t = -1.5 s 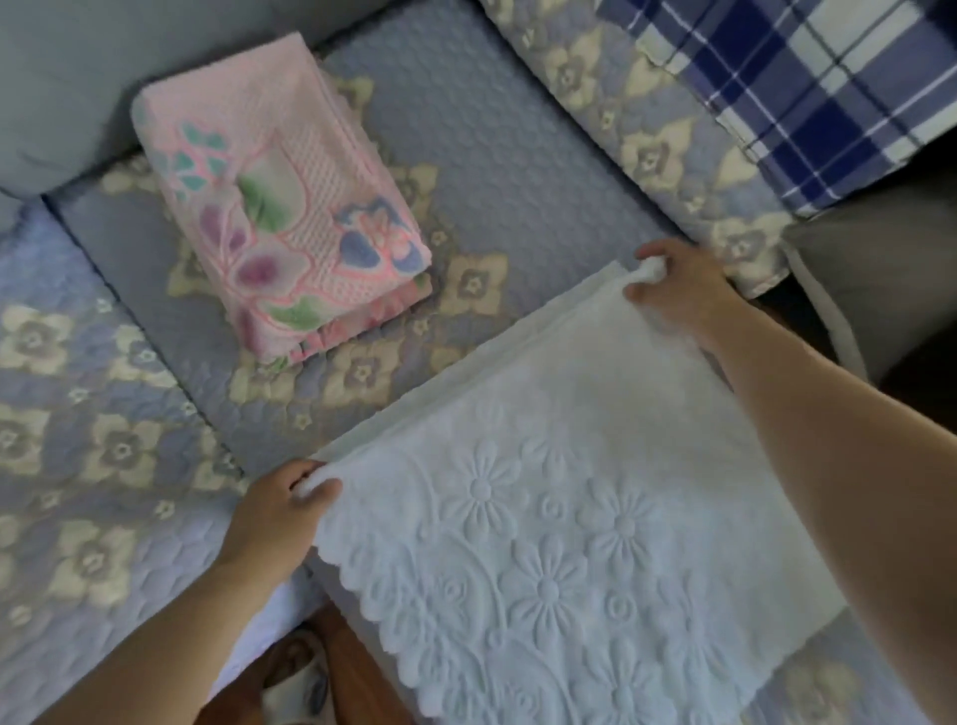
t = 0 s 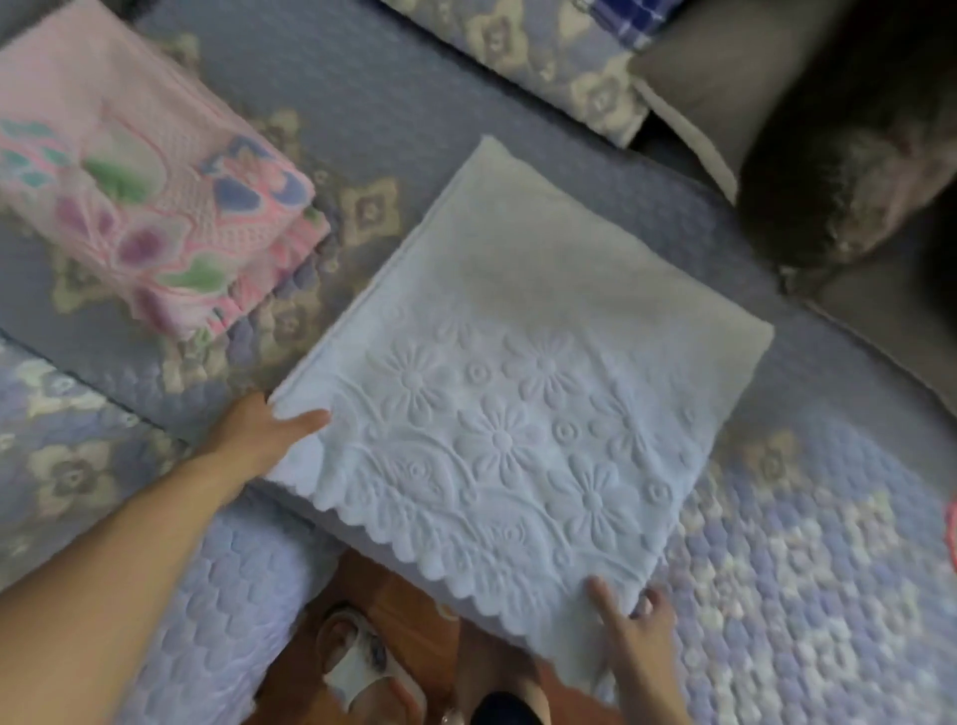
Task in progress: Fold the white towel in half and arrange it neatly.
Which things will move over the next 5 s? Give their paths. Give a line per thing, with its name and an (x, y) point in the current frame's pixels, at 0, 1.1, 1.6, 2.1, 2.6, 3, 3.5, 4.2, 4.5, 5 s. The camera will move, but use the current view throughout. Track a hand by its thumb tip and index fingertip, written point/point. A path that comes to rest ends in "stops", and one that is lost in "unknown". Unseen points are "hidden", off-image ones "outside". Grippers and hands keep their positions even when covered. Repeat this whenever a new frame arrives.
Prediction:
white embossed floral towel: (516, 407) hidden (711, 584) (610, 575) (523, 445) (515, 442) (516, 430) (521, 421) (518, 425) (530, 428)

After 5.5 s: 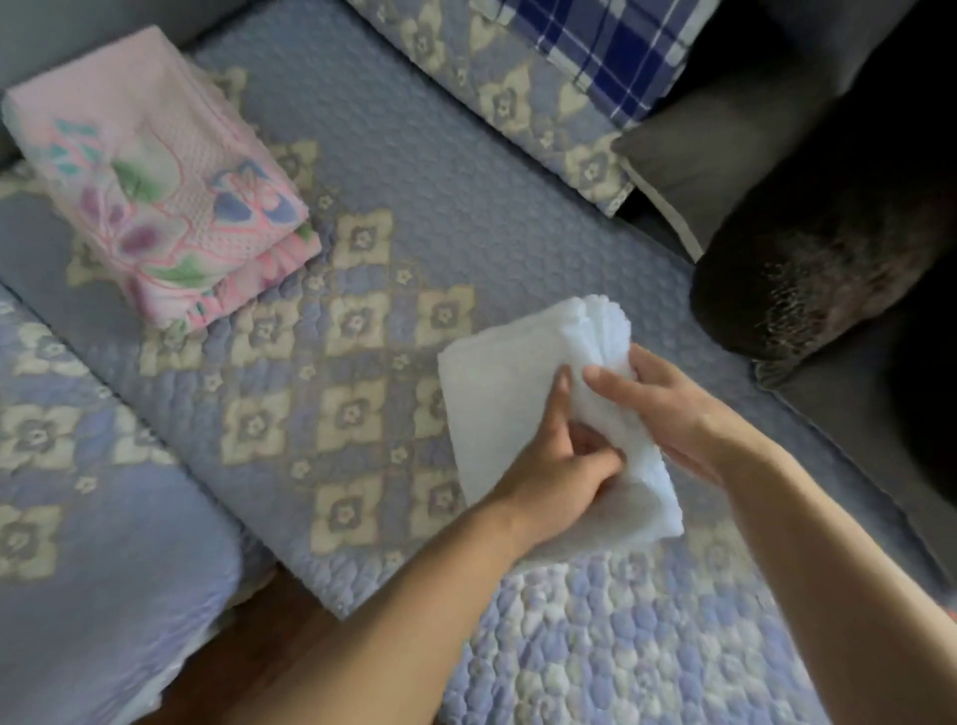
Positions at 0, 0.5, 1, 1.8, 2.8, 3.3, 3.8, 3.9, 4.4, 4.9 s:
white embossed floral towel: (546, 426) (573, 422) (570, 435) (561, 600) outside (91, 102) (110, 119) (82, 98) (144, 141) (167, 147)
left hand: (617, 453)/(562, 364) (593, 477)/(578, 417) (573, 412)/(566, 365) (536, 537)/(487, 535) outside outside (10, 90)/(14, 103) outside (63, 141)/(127, 174) (158, 163)/(146, 115)
right hand: (575, 373)/(577, 362) (628, 385)/(652, 331) (616, 362)/(632, 332) (631, 594)/(616, 557) outside (97, 206)/(68, 159) (113, 49)/(163, 44) (112, 41)/(153, 22) (177, 98)/(205, 137) (155, 129)/(166, 79)

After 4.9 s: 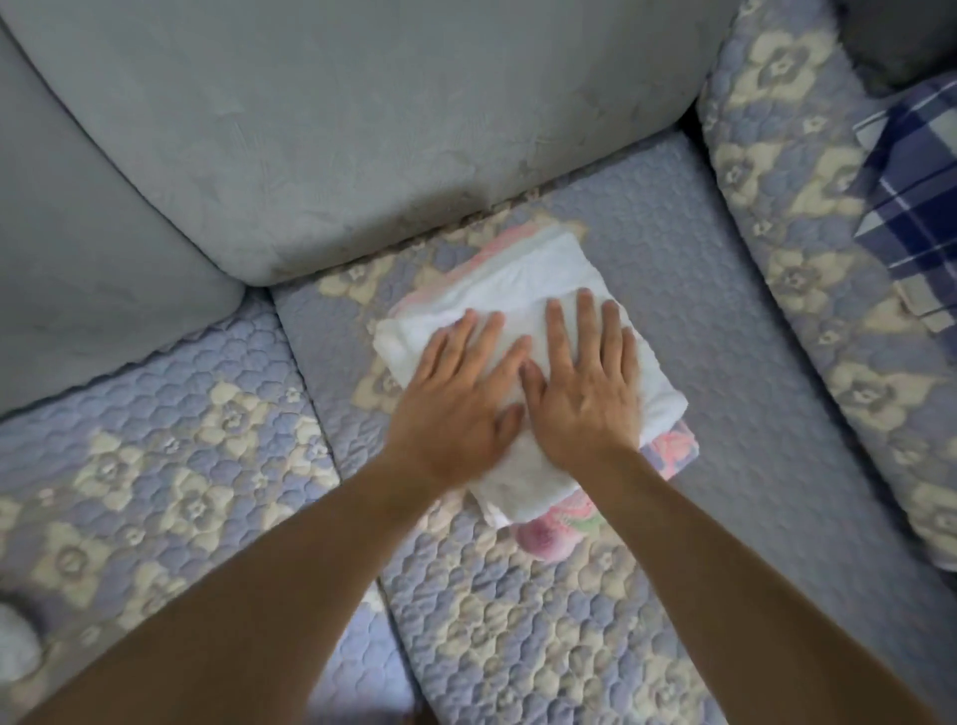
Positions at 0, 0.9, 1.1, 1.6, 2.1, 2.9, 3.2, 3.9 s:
thin white lace-patterned towel: (15, 643) (15, 643) (15, 643) outside outside hidden hidden hidden
left hand: (524, 402)/(527, 339) outside/(50, 724) outside outside unknown
right hand: (531, 358)/(558, 303) (164, 677)/(175, 647) outside/(20, 721) outside unknown

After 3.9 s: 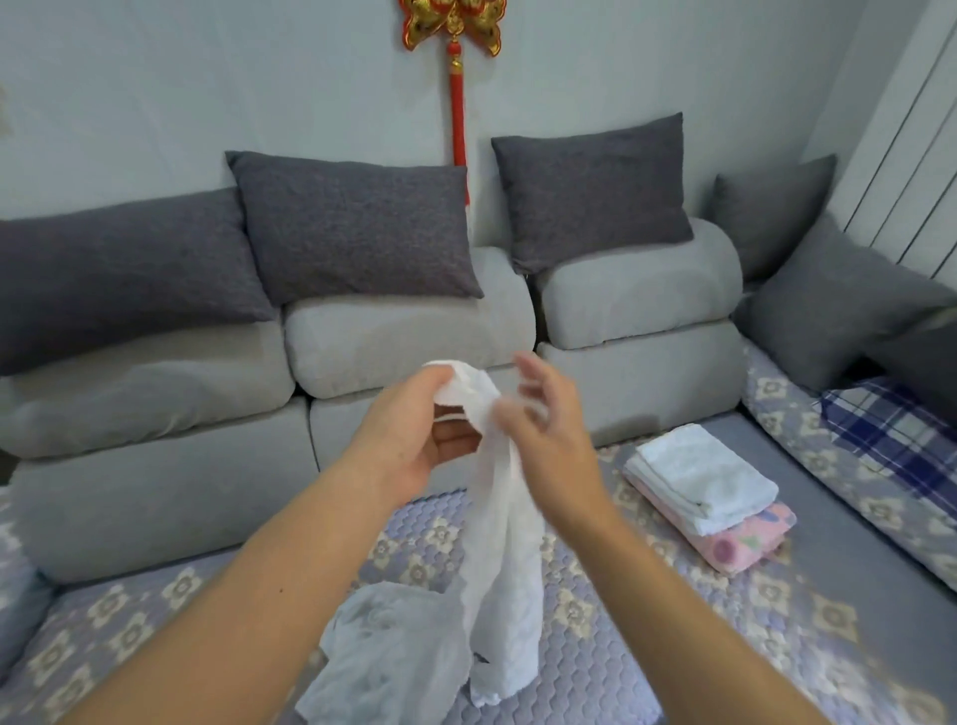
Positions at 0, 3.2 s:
thin white lace-patterned towel: (478, 576) (432, 646)
left hand: (456, 375)/(480, 382) (189, 632)/(199, 631)
right hand: (493, 404)/(514, 354) (580, 582)/(584, 549)

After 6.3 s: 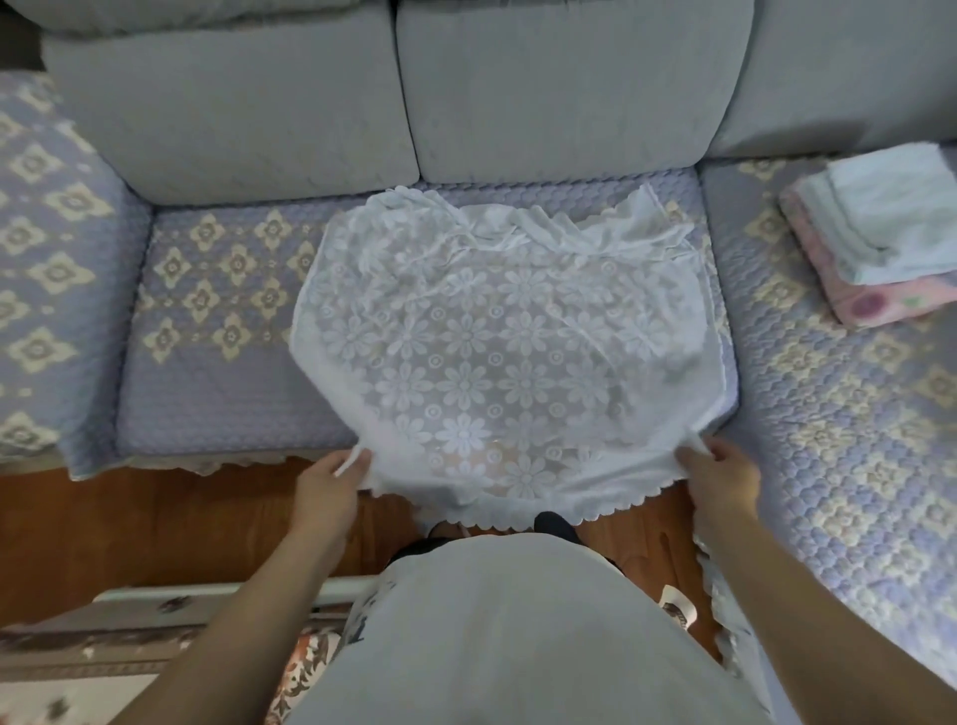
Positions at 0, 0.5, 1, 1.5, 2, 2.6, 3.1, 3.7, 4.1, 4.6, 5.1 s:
thin white lace-patterned towel: (508, 351) (494, 307) (474, 300) (469, 293) (509, 278) (522, 280) (587, 220) (654, 186) (628, 234) (633, 147) (643, 104)
left hand: (366, 451)/(373, 455) (468, 385)/(498, 398) (471, 398)/(479, 424) (472, 374)/(486, 398) (456, 259)/(475, 226) (459, 266)/(486, 243) outside outside outside unknown
right hand: (682, 453)/(687, 440) (503, 397)/(491, 384) (484, 388)/(481, 400) (473, 400)/(457, 396) (502, 361)/(520, 299) (551, 321)/(546, 326) (676, 32)/outside outside outside (737, 69)/(753, 64) (856, 169)/(853, 180)

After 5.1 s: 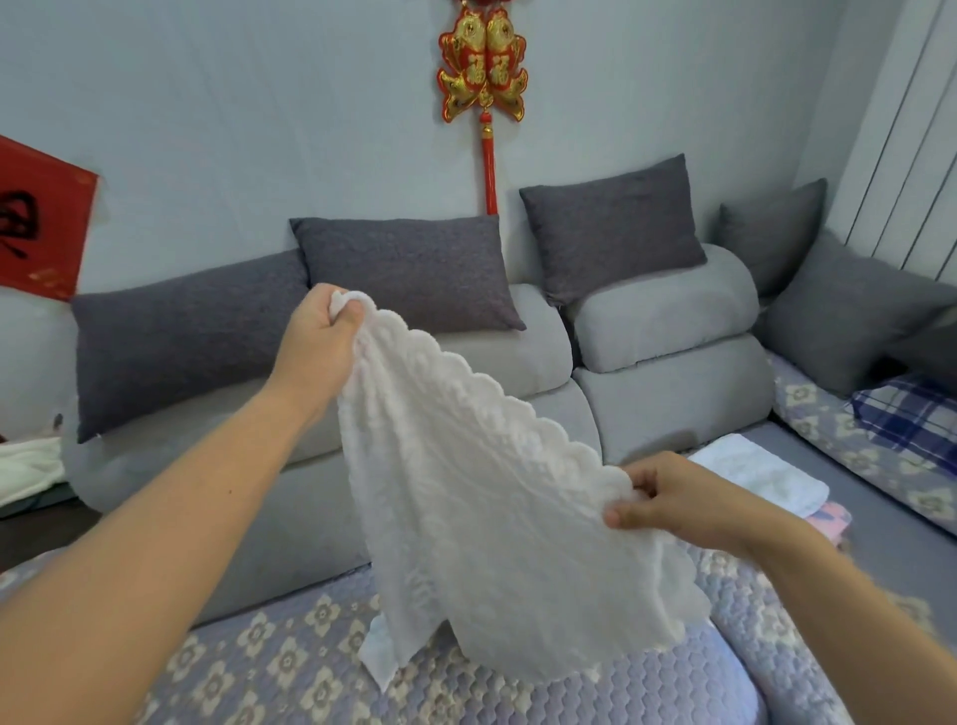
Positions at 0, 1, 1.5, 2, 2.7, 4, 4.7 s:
thin white lace-patterned towel: (501, 516) (445, 578) (458, 699) (306, 353) (201, 315) outside (522, 604)
left hand: (356, 304)/(359, 315) (309, 405)/(314, 406) outside outside outside outside (696, 656)/(702, 680)
right hand: (599, 517)/(608, 518) (617, 584)/(621, 578) outside outside outside (196, 140)/(180, 144) (601, 478)/(601, 482)

